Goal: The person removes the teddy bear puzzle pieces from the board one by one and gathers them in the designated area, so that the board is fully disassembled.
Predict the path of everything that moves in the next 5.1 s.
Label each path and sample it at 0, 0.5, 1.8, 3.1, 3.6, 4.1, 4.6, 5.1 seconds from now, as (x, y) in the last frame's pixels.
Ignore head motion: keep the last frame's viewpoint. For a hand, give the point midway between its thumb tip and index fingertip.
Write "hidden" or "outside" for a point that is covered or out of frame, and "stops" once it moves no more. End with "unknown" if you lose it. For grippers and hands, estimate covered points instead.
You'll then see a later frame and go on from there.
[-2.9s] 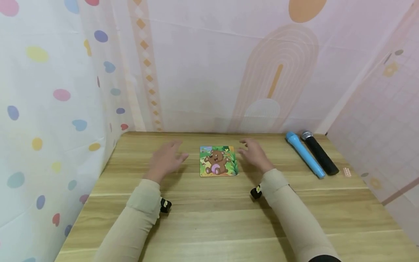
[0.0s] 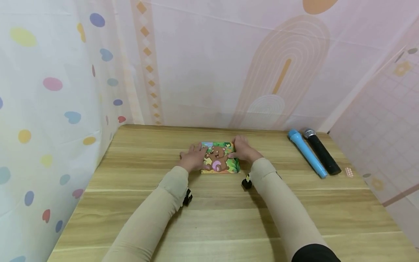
green and yellow corner puzzle piece: (228, 146) (229, 146) (229, 146) (246, 147) (261, 147) (270, 148) (278, 149) (279, 149)
right hand: (220, 149) (221, 148) (221, 147) (240, 145) (254, 146) (262, 147) (270, 147) (272, 148)

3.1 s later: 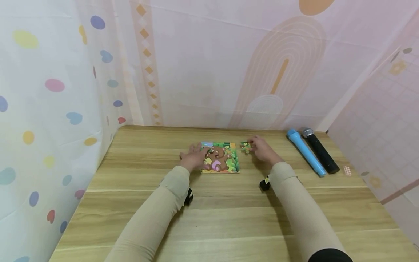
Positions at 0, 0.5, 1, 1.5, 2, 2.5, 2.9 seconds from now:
green and yellow corner puzzle piece: (245, 147) (260, 147) (269, 148) (277, 149) stops
right hand: (239, 145) (253, 145) (261, 146) (269, 146) (271, 148) (272, 148) (269, 142)

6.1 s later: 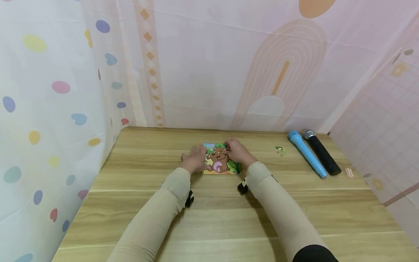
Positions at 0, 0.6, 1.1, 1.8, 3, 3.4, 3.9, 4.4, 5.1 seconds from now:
brown and green bear-head puzzle piece: (220, 148) (220, 147) (220, 147) (220, 147) (223, 147) (230, 147) (241, 147) (252, 148) (263, 148)
right hand: (214, 148) (215, 148) (215, 148) (215, 147) (217, 146) (224, 145) (234, 146) (245, 146) (255, 147)

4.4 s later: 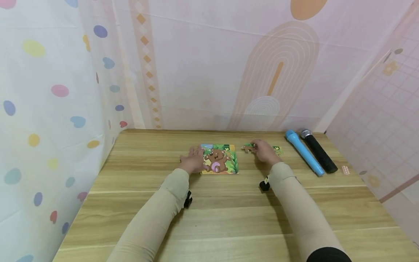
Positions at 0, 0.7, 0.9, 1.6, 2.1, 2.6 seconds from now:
brown and green bear-head puzzle piece: (249, 148) (260, 148) stops
right hand: (242, 146) (252, 147) (253, 147) (253, 148) (245, 143) (216, 147)

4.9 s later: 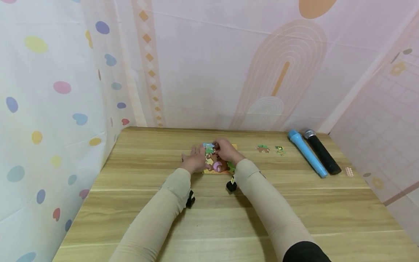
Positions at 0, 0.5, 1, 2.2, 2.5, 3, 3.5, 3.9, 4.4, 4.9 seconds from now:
blue and green corner puzzle piece: (209, 148) (209, 147) (209, 147) (209, 147) (210, 147) (210, 147) (214, 147) (221, 146) (231, 146) (242, 146)
right hand: (204, 147) (203, 148) (203, 146) (203, 146) (203, 147) (203, 146) (208, 145) (214, 145) (223, 145) (234, 144)

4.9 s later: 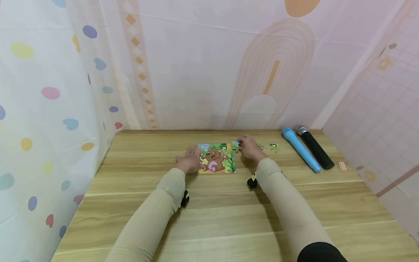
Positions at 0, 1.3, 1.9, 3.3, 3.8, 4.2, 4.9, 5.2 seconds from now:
left hand: (192, 154) (191, 154) (191, 154) (199, 158) (200, 158) (199, 156) (199, 157) (197, 150)
right hand: (229, 144) (231, 142) (219, 158) stops

